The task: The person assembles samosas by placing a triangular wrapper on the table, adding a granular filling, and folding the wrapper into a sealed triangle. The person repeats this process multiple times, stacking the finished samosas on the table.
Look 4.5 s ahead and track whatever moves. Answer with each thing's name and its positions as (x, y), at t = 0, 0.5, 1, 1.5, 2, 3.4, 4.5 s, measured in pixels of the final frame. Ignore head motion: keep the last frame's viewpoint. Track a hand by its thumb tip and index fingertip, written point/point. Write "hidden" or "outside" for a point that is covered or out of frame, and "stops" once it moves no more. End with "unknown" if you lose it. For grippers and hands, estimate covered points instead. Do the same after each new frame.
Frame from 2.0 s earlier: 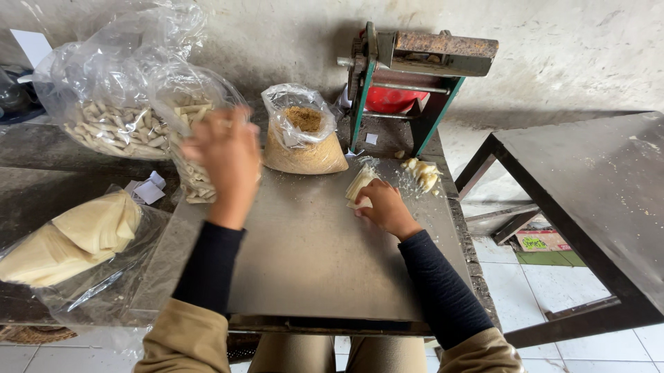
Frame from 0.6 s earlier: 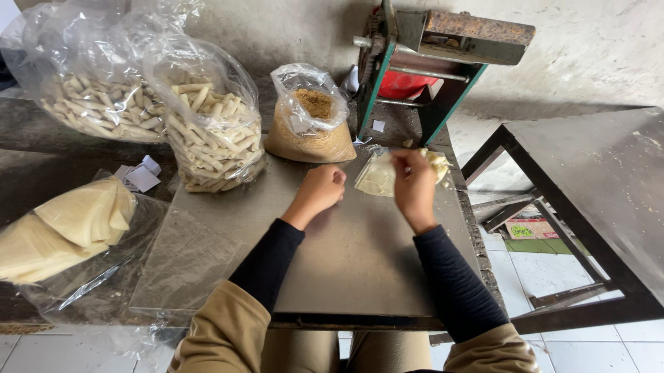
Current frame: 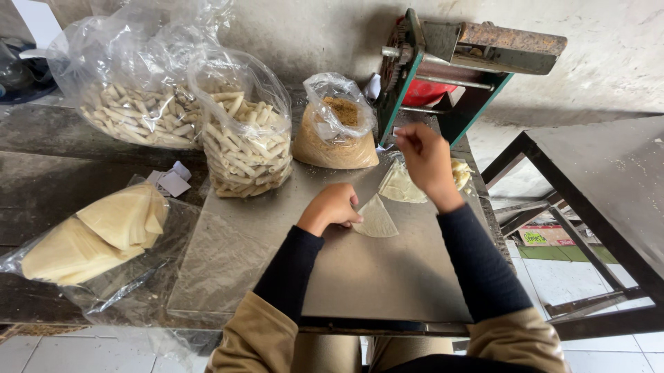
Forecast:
small white paper scoop: hidden hidden hidden hidden (357, 101) (379, 217) (396, 182)
right hand: (400, 139)/(399, 133) (336, 115)/(340, 118) (336, 108)/(328, 110) (335, 119)/(332, 120) (356, 93)/(359, 95) (385, 213)/(387, 211) (392, 191)/(390, 176)

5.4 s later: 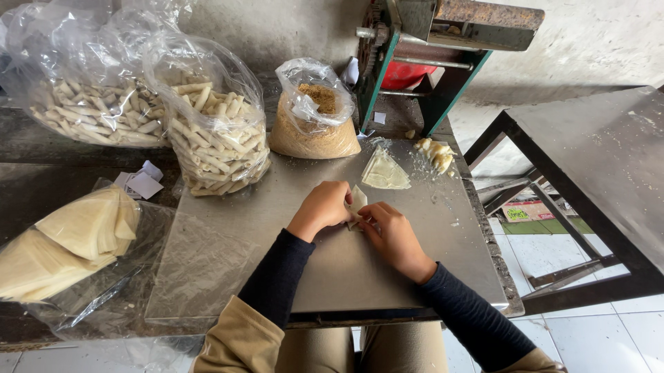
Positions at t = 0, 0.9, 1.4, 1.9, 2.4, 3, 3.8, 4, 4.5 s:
left hand: (352, 220)/(346, 202) (350, 227)/(343, 217) (352, 227)/(343, 218) (347, 212)/(346, 210) (351, 214)/(347, 208) (350, 218)/(349, 211) (351, 218)/(346, 210) (354, 208)/(344, 204) (355, 211)/(348, 202)
right hand: (362, 223)/(362, 213) (356, 222)/(356, 218) (359, 222)/(357, 218) (358, 218)/(364, 214) (359, 219)/(363, 214) (364, 219)/(364, 213) (363, 221)/(365, 214) (364, 207)/(366, 205) (365, 214)/(367, 206)

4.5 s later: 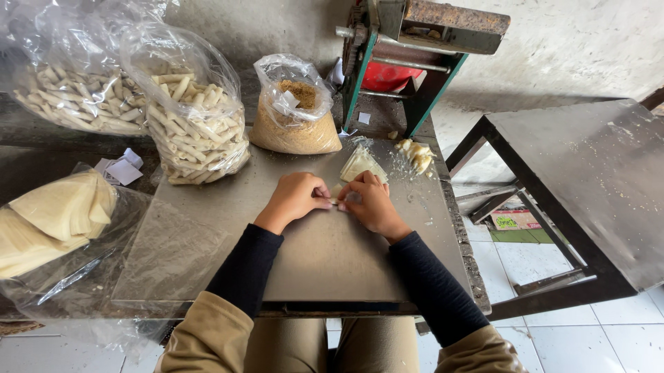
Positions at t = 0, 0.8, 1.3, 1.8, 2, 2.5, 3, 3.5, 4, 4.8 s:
thin triangular pastry wrapper: (334, 200) (332, 201) (328, 191) (332, 186) (334, 177) hidden hidden hidden hidden hidden
thin triangular pastry wrapper: hidden hidden hidden hidden hidden hidden hidden (366, 165) (396, 143) (332, 191)
left hand: (330, 205)/(325, 197) (333, 203)/(324, 200) (325, 179)/(319, 177) (329, 192)/(325, 185) (333, 178)/(325, 177) (204, 74)/(173, 70) (345, 176)/(342, 174) (345, 175)/(341, 174) (340, 176)/(347, 167) (321, 189)/(314, 189)
right hand: (340, 209)/(343, 201) (339, 204)/(339, 198) (357, 201)/(334, 188) (369, 191)/(342, 162) (379, 183)/(362, 155) (365, 180)/(363, 165) (352, 179)/(353, 176) (377, 161)/(377, 160) (408, 137)/(406, 135) (331, 116)/(332, 109)

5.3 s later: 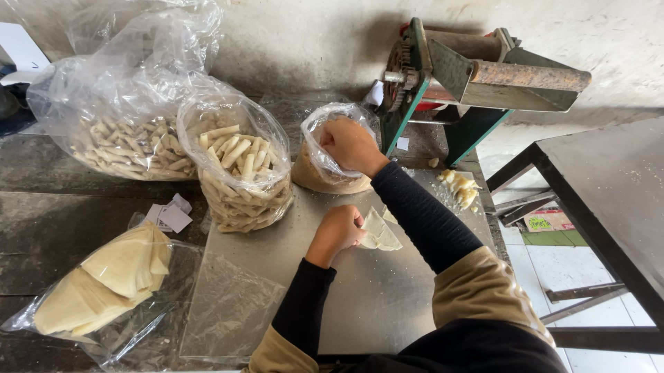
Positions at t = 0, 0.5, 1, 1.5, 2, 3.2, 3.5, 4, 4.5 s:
small white paper scoop: hidden hidden hidden (339, 141) (390, 201) (392, 192) (331, 143) stops
right hand: (324, 147)/(326, 144) (330, 149)/(327, 146) (327, 142)/(323, 138) (342, 136)/(343, 134) (399, 200)/(397, 198) (408, 186)/(408, 181) (377, 154)/(378, 144) (399, 246)/(404, 242) (382, 246)/(382, 235)

